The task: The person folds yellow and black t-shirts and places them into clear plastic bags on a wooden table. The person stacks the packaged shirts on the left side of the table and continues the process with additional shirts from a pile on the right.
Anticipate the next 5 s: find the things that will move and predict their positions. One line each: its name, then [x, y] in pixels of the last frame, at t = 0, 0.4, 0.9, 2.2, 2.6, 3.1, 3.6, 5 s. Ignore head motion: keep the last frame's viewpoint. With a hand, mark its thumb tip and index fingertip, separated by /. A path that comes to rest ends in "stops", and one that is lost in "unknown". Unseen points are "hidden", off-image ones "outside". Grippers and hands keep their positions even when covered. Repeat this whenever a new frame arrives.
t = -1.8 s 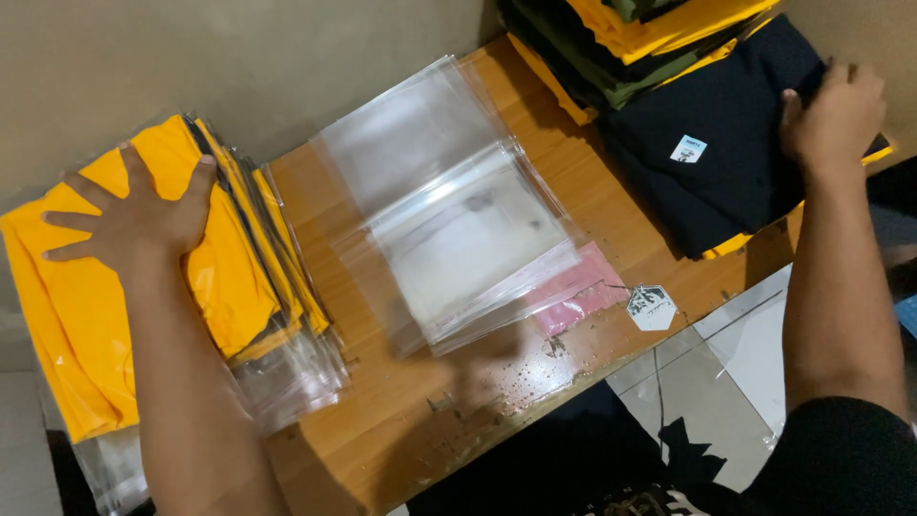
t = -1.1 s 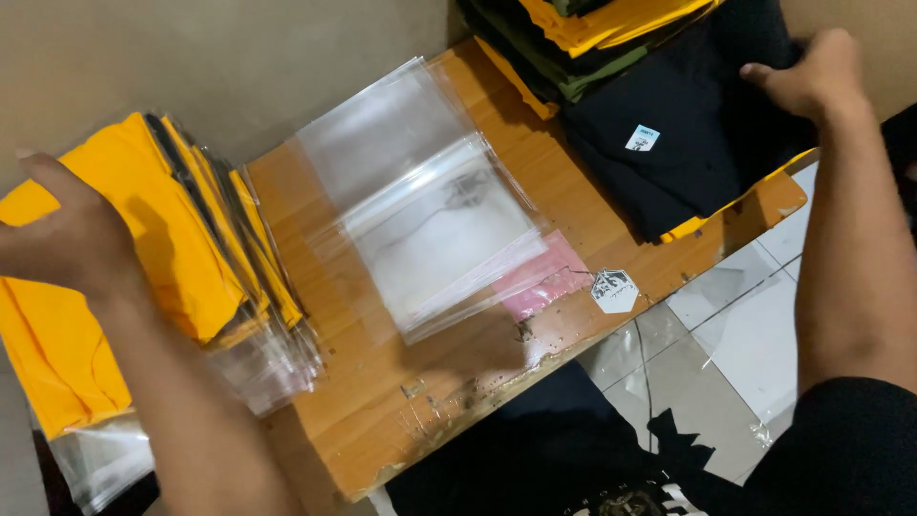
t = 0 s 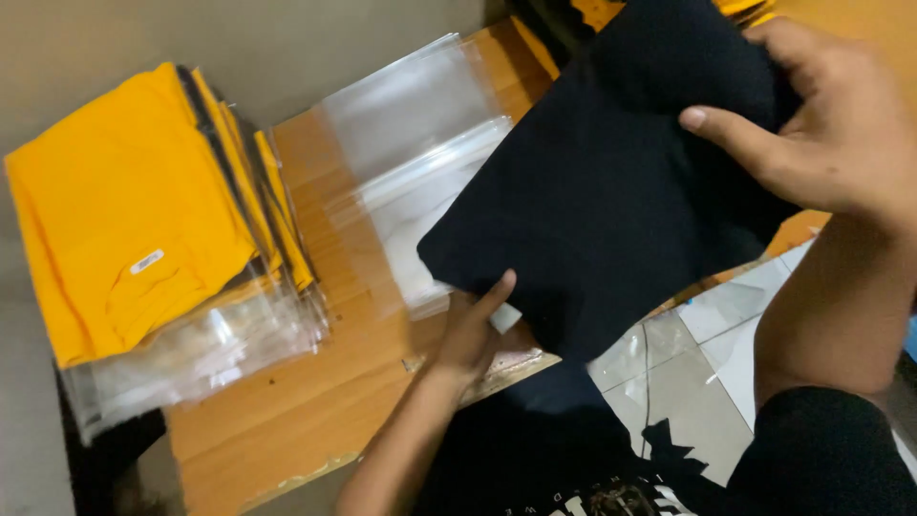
black folded t-shirt: [609, 186] [493, 253] [497, 249] [497, 261] [499, 261] [511, 268] [508, 217] [540, 315]
left hand: [512, 274]/[508, 248] [494, 404]/[486, 360] [437, 349]/[418, 324] [452, 325]/[430, 303] [447, 296]/[421, 281] [463, 289]/[444, 272] [514, 262]/[491, 233] [515, 221]/[483, 202]
right hand: [686, 118]/[722, 72] [481, 175]/[487, 128] [578, 329]/[594, 301] [551, 299]/[579, 269] [555, 281]/[586, 275] [557, 277]/[567, 255] [523, 273]/[514, 219] [536, 319]/[539, 232]

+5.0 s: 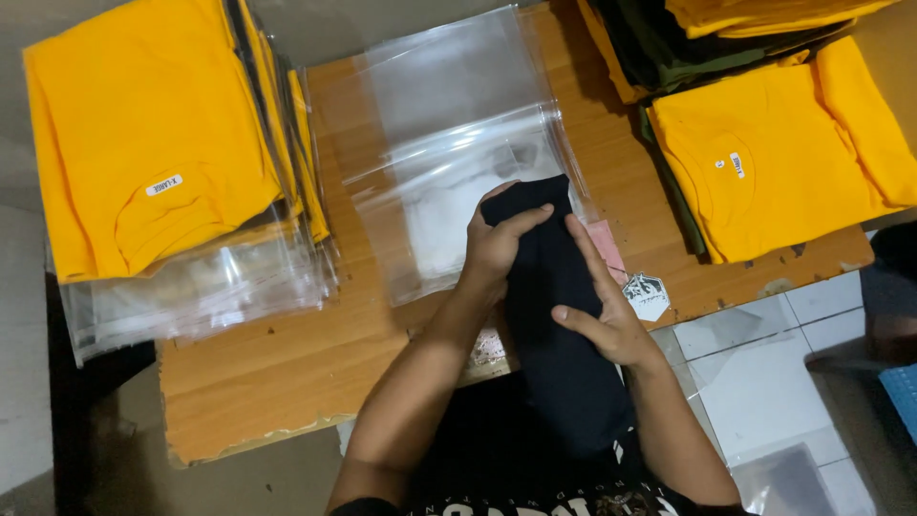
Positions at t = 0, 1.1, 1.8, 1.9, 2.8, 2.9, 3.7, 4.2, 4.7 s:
black folded t-shirt: [556, 308] [613, 347] [598, 312] [600, 312] [558, 326] [567, 326] [551, 339] [548, 341] [539, 326]
left hand: [551, 209]/[517, 183] [428, 234]/[431, 219] [424, 232]/[432, 210] [426, 228]/[434, 216] [453, 247]/[439, 225] [456, 252]/[443, 226] [463, 241]/[477, 232] [485, 253]/[492, 254] [498, 264]/[496, 266]
right hand: [555, 311]/[574, 223] [630, 328]/[612, 248] [616, 293]/[591, 212] [616, 294]/[594, 214] [578, 310]/[551, 231] [580, 313]/[560, 231] [541, 334]/[522, 258] [528, 317]/[512, 245] [533, 304]/[520, 234]

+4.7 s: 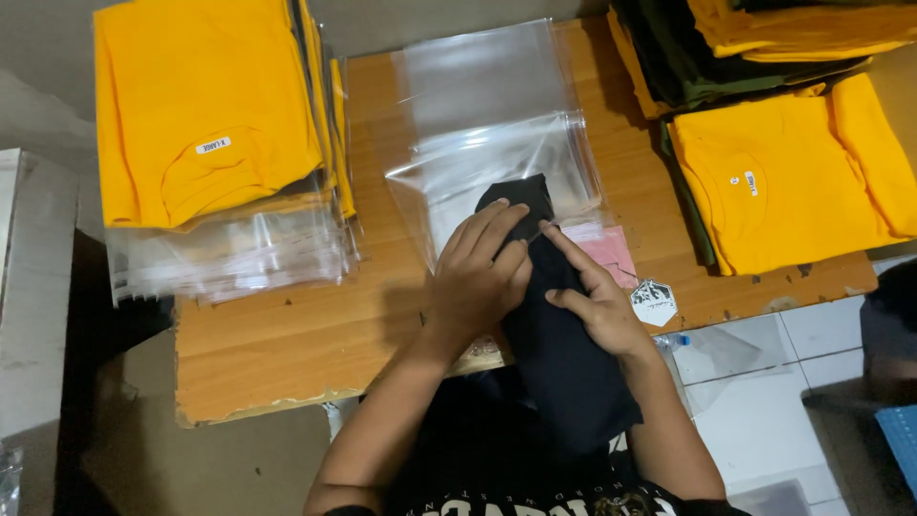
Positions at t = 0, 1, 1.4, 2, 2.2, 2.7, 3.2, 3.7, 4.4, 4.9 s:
black folded t-shirt: [556, 315] [529, 298] [545, 285] [557, 282] [570, 277] [560, 242] [569, 239] [561, 266] [544, 268] [533, 245]
clear plastic bag: [480, 175] [479, 181] [507, 196] [543, 206] [556, 211] [564, 230] [562, 245] [557, 265] [551, 256] [544, 252]
left hand: [525, 247]/[522, 250] [520, 251]/[420, 216] [532, 267]/[464, 222] [566, 274]/[508, 211] [565, 296]/[502, 228] [589, 332]/[562, 256] [573, 348]/[539, 261] [479, 237]/[480, 258] [474, 198]/[479, 210] [443, 191]/[449, 202]
right hand: [551, 294]/[544, 226] [544, 283]/[555, 211] [568, 266]/[581, 201] [568, 266]/[581, 195] [579, 266]/[592, 196] [571, 240]/[593, 167] [587, 231]/[612, 161] [575, 253]/[586, 184] [544, 262]/[518, 191] [525, 257]/[534, 207]

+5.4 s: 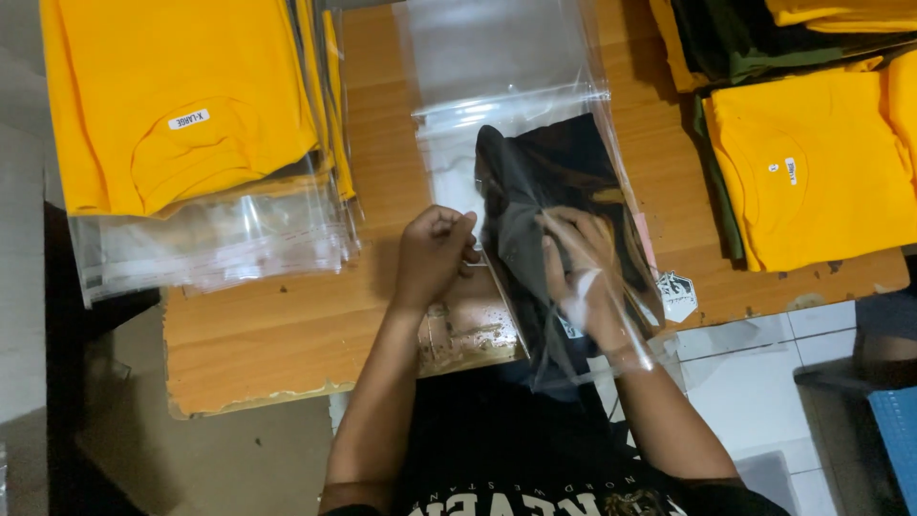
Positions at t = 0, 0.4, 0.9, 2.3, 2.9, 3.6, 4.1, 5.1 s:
black folded t-shirt: [559, 236] [563, 240] [563, 239] [544, 231] [561, 201] [561, 206] [556, 206] [513, 245]
clear plastic bag: [562, 241] [563, 245] [560, 242] [536, 234] [547, 199] [548, 204] [547, 205] [513, 235]
left hand: [471, 215]/[471, 228] [471, 240]/[475, 251] [467, 238]/[468, 252] [453, 224]/[433, 217] [539, 130]/[516, 75] [520, 168]/[506, 104] [525, 183]/[504, 103] [471, 391]/[478, 307]
right hand: [541, 242]/[533, 220] [506, 256]/[508, 210] [518, 251]/[522, 202] [489, 293]/[538, 206] [534, 280]/[541, 176] [555, 277]/[594, 189] [564, 323]/[625, 193] [594, 368]/[602, 308]

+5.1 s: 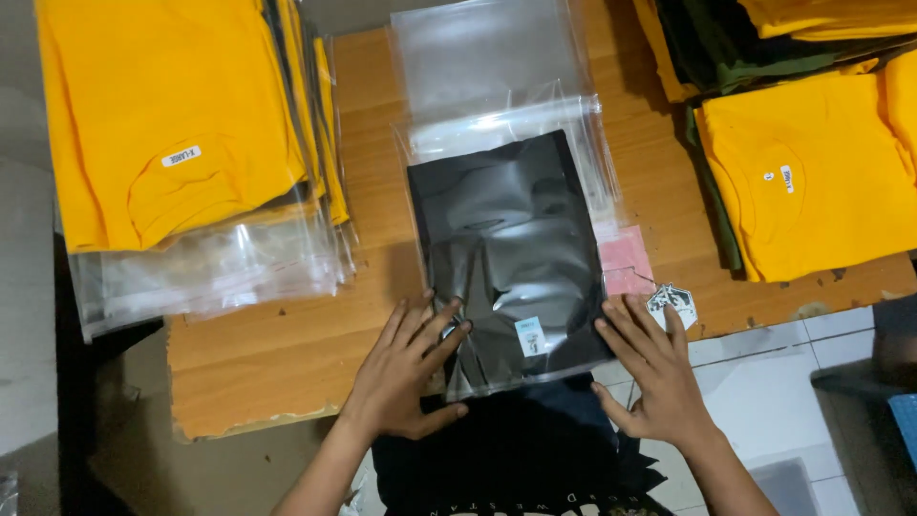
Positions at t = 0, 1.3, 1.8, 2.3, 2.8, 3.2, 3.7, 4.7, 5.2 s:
black folded t-shirt: [507, 261] [576, 215] [562, 151] [559, 81] [511, 208] [517, 211] [285, 113] [151, 84] [162, 95]
clear plastic bag: [507, 251] [567, 230] [563, 185] [560, 88] [515, 231] [523, 235] [305, 160] [165, 120] [168, 122]
left hand: [469, 409]/[473, 324] [377, 262]/[374, 248] [324, 116]/[325, 108] [355, 109]/[354, 122] [417, 335]/[417, 289] [469, 253]/[452, 220] [205, 259]/[148, 171] outside outside
right hand: [593, 383]/[597, 323] [756, 230]/[770, 221] outside [815, 64]/[832, 65] [630, 287]/[622, 270] [581, 229]/[576, 220] [424, 135]/[420, 95] [362, 217]/[360, 153] [743, 160]/[751, 147]

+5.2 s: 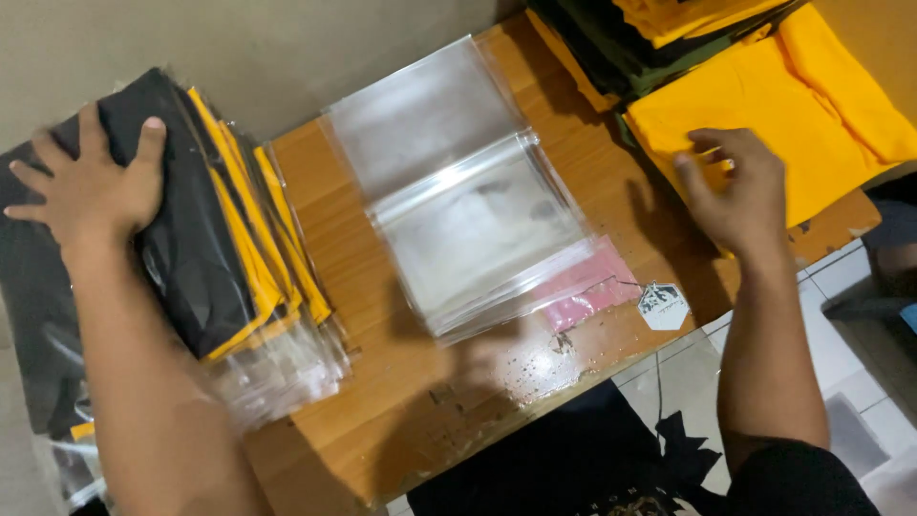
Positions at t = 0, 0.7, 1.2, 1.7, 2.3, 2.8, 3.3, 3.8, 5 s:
yellow folded t-shirt: [774, 122] [762, 143] [777, 132] [801, 193] [528, 259] [517, 277] [517, 266] [520, 266] [531, 279]
left hand: [156, 124]/[81, 108] [94, 117]/[64, 160] [631, 292]/[613, 250] [695, 216]/[674, 185] [506, 369]/[514, 344] [500, 379]/[476, 343] [463, 365]/[464, 367] [463, 365]/[470, 370] [476, 375]/[445, 331]
right hand: [683, 156]/[687, 141] [835, 80]/[855, 67] [829, 88]/[864, 87] [874, 255]/[914, 211] [512, 189]/[507, 126] [458, 268]/[456, 209] [625, 342]/[634, 348] [621, 352]/[638, 350] [637, 346]/[639, 323]

